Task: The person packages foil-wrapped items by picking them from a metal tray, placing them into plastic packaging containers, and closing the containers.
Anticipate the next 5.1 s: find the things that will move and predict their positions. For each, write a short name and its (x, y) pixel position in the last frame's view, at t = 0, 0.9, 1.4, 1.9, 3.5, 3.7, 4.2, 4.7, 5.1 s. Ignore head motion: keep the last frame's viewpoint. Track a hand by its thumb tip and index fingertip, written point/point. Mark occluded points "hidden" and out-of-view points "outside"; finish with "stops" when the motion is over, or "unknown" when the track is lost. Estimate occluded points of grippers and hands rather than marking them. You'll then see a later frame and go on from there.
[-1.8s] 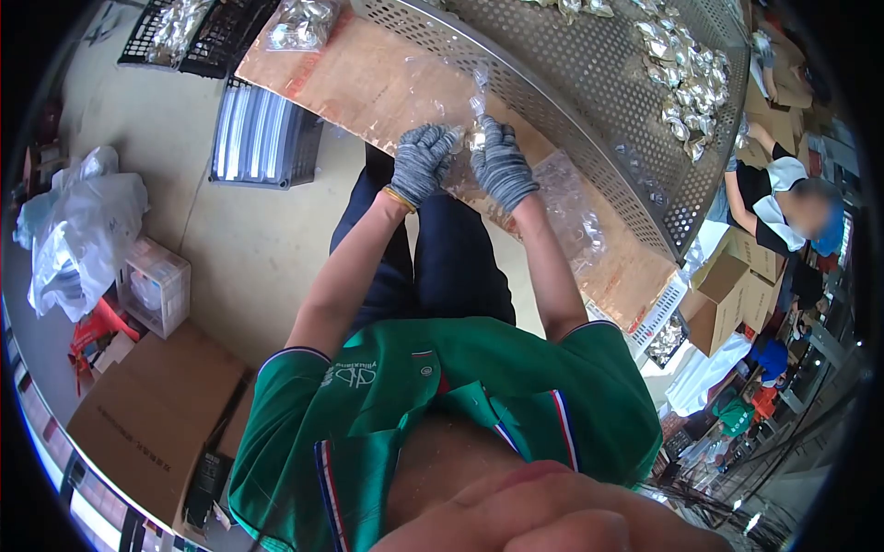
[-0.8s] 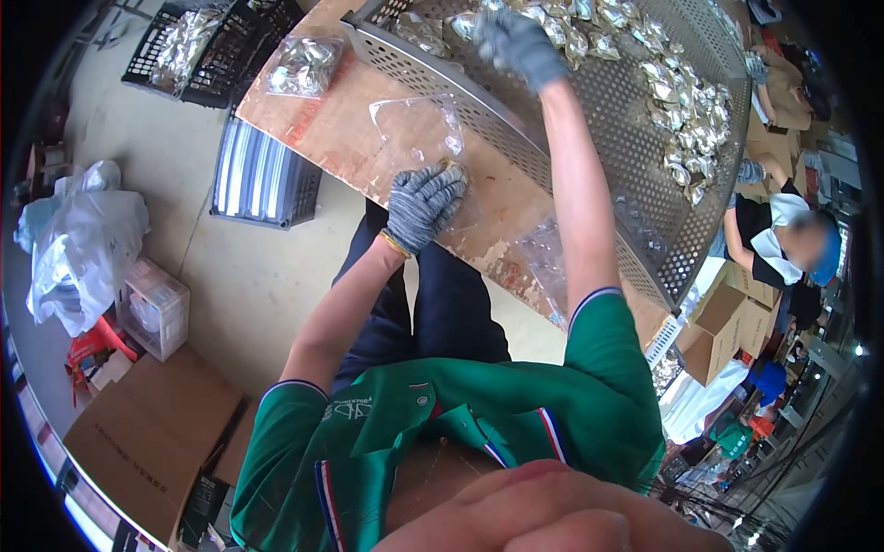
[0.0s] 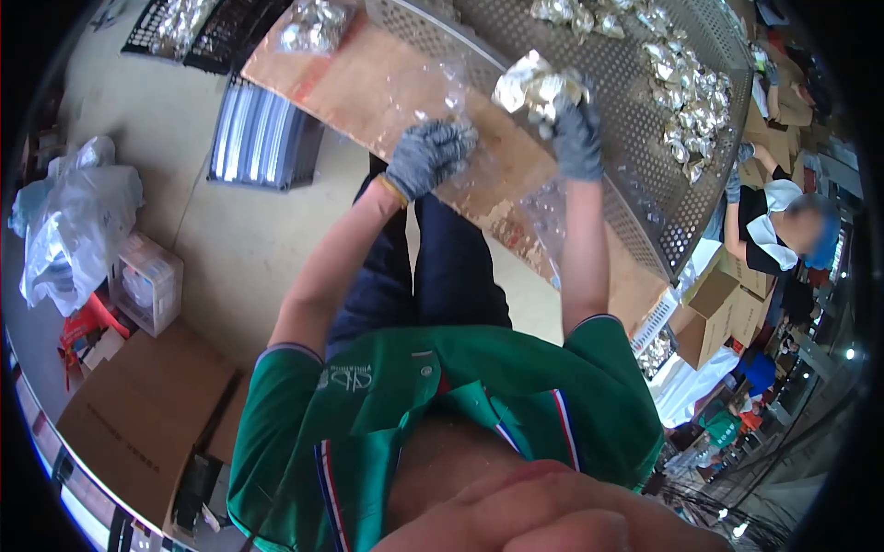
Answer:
clear plastic clamshell container: (432, 121) (430, 125) (429, 121) (430, 119) (443, 127) (443, 135) (435, 132) (431, 125) (437, 164)
foil-wrapped item: (536, 87) (452, 177) (466, 190) hidden hidden hidden hidden hidden hidden
foil-wrapped item: outside outside outside outside (478, 163) hidden hidden hidden hidden
left hand: (460, 162)/(474, 142) (458, 167)/(476, 141) (478, 189)/(478, 147) (466, 182)/(476, 155) (466, 180)/(476, 146) (469, 185)/(471, 156) (465, 183)/(461, 149) (455, 177)/(454, 153) (446, 189)/(460, 173)
right hand: (552, 101)/(553, 78) (445, 188)/(464, 165) (456, 187)/(459, 167) (436, 7)/(438, 2) (470, 181)/(475, 170) (455, 177)/(456, 163) (453, 191)/(470, 172) (466, 135)/(486, 127) (448, 141)/(457, 114)

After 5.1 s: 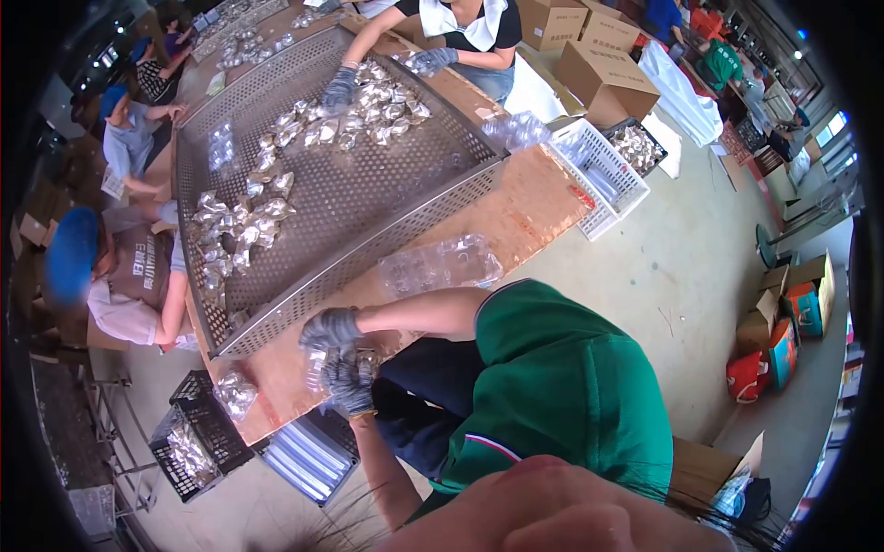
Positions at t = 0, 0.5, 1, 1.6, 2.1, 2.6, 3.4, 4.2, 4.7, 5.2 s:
clear plastic clamshell container: (338, 367) (348, 373) (330, 374) (332, 380) (338, 375) (343, 366) (296, 420) (237, 404) stops
clear plastic clamshell container: (439, 266) (439, 266) (439, 266) (439, 266) (439, 266) (439, 266) (439, 266) (445, 269) (435, 286) (440, 336)
stack of clear plastic clamshells: (439, 266) (439, 266) (439, 266) (439, 266) (439, 266) (439, 266) (439, 266) (444, 269) (435, 287) (440, 336)
left hand: (365, 364)/(352, 352) (370, 372)/(341, 363) (353, 379)/(332, 369) (362, 382)/(340, 372) (342, 385)/(343, 382) (339, 378)/(345, 379) (309, 436)/(311, 436) (250, 412)/(254, 412) (396, 327)/(373, 316) (380, 321)/(369, 303)
right hand: (319, 358)/(306, 344) (363, 374)/(338, 367) (346, 371)/(336, 364) (362, 366)/(348, 363) (363, 363)/(345, 363) (350, 325)/(347, 323) (366, 333)/(363, 332) (410, 320)/(404, 306) (389, 324)/(387, 320) (393, 335)/(381, 321)

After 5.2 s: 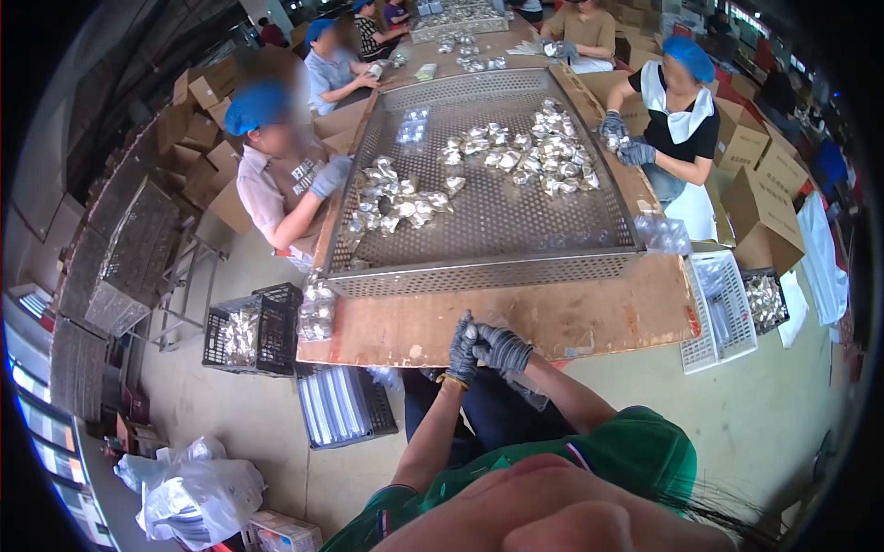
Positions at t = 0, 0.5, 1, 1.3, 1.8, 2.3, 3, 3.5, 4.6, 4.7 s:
clear plastic clamshell container: (511, 373) (516, 380) (526, 384) (507, 379) (412, 337) (455, 337) (418, 326) (414, 323) (424, 334) (431, 331)
stack of clear plastic clamshells: (511, 373) (516, 380) (532, 386) (527, 383) (560, 297) (565, 317) stops
foil-wrapped item: hidden hidden hidden hidden hidden hidden (348, 266) (348, 265) (347, 291) (356, 292)
left hand: (472, 329)/(472, 313) (480, 344)/(481, 325) (490, 345)/(490, 332) (475, 355)/(476, 346) (407, 366)/(386, 361) (469, 384)/(457, 379) (426, 357)/(407, 331) (431, 351)/(409, 332) (429, 347)/(414, 329) (430, 351)/(421, 334)
right hand: (475, 347)/(473, 330) (483, 355)/(477, 343) (489, 348)/(487, 342) (502, 329)/(503, 320) (531, 338)/(522, 326) (469, 347)/(481, 326) (437, 315)/(424, 306) (358, 259)/(352, 257) (365, 277)/(364, 288) (373, 289)/(374, 292)

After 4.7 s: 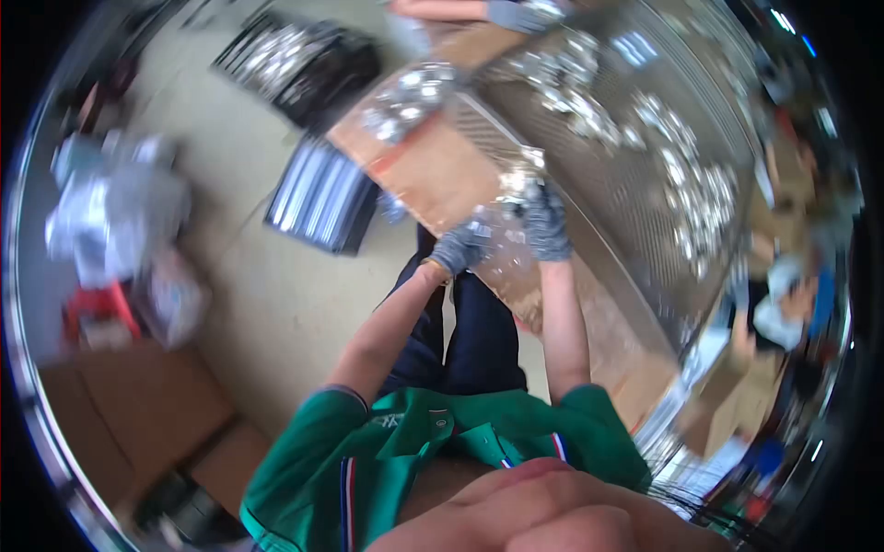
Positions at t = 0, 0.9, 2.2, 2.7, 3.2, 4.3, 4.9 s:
clear plastic clamshell container: (503, 237) (480, 210) (494, 218) (494, 218) (497, 218) (472, 251) (472, 251)
foil-wrapped item: hidden hidden hidden (566, 133) (556, 184) (547, 259) (555, 276)
left hand: (480, 248)/(488, 227) (476, 239)/(477, 204) (484, 257)/(484, 218) (482, 256)/(483, 220) (483, 253)/(483, 217) (508, 274)/(506, 241) (523, 294)/(527, 264)
right hand: (532, 182)/(520, 176) (631, 446)/(630, 438) (530, 142)/(527, 139) (574, 121)/(566, 114) (551, 192)/(556, 172) (556, 274)/(548, 257) (578, 275)/(571, 260)

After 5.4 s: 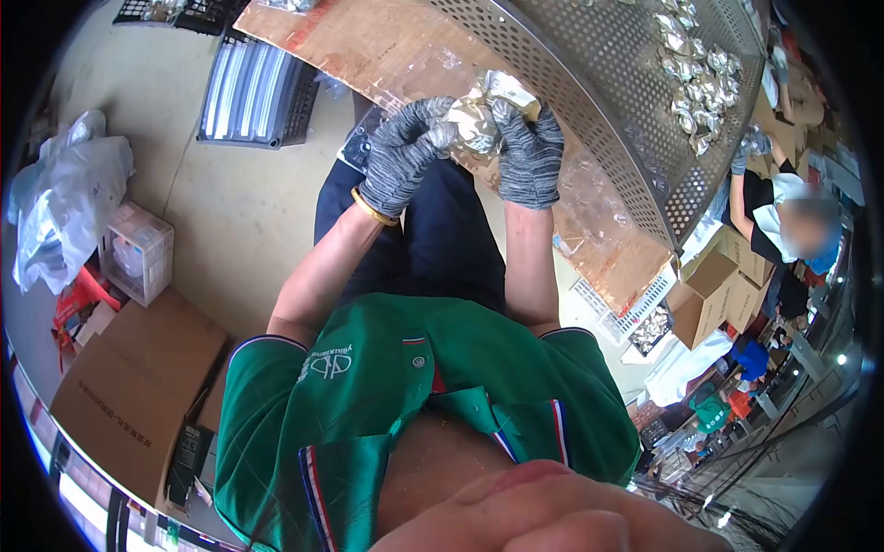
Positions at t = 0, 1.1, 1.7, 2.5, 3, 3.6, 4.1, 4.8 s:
clear plastic clamshell container: (401, 103) (405, 114) (433, 109) (438, 82) (462, 97) (462, 103) (468, 111) (486, 118)
foil-wrapped item: (485, 116) (190, 15) hidden hidden hidden hidden hidden hidden
foil-wrapped item: outside outside outside outside (533, 54) (456, 120) (451, 125) (462, 129)
left hand: (453, 134)/(452, 109) (179, 14)/(189, 7) (343, 75)/(341, 46) (405, 102)/(423, 85) (432, 89)/(443, 83) (418, 128)/(427, 95) (422, 132)/(437, 102) (451, 118)/(455, 106)
right hand: (501, 108)/(507, 91) (380, 95)/(389, 72) (429, 77)/(431, 68) outside (543, 57)/(556, 37) (454, 134)/(471, 112) (455, 143)/(460, 123) (458, 144)/(468, 121)

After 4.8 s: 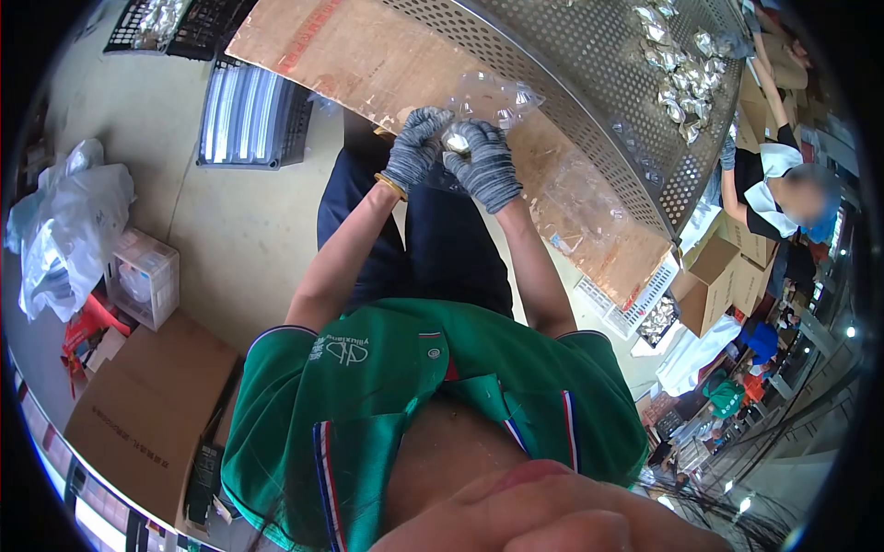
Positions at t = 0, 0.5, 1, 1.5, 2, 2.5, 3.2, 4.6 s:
clear plastic clamshell container: (477, 127) (466, 86) (455, 89) (451, 87) (459, 87) (458, 87) (446, 76) (441, 80)
foil-wrapped item: (454, 139) (440, 107) hidden hidden hidden hidden hidden hidden
foil-wrapped item: hidden hidden outside outside (558, 51) (480, 101) (475, 83) (473, 91)
left hand: (443, 129)/(446, 118) (431, 107)/(436, 88) (454, 116)/(464, 100) (468, 125)/(473, 105) (470, 122)/(472, 99) (469, 116)/(469, 85) (473, 109)/(478, 87) (451, 115)/(471, 80)
right hand: (451, 154)/(460, 132) (438, 115)/(453, 93) (564, 2)/outside outside (559, 52)/(578, 47) (477, 119)/(487, 96) (480, 107)/(482, 91) (450, 148)/(463, 123)

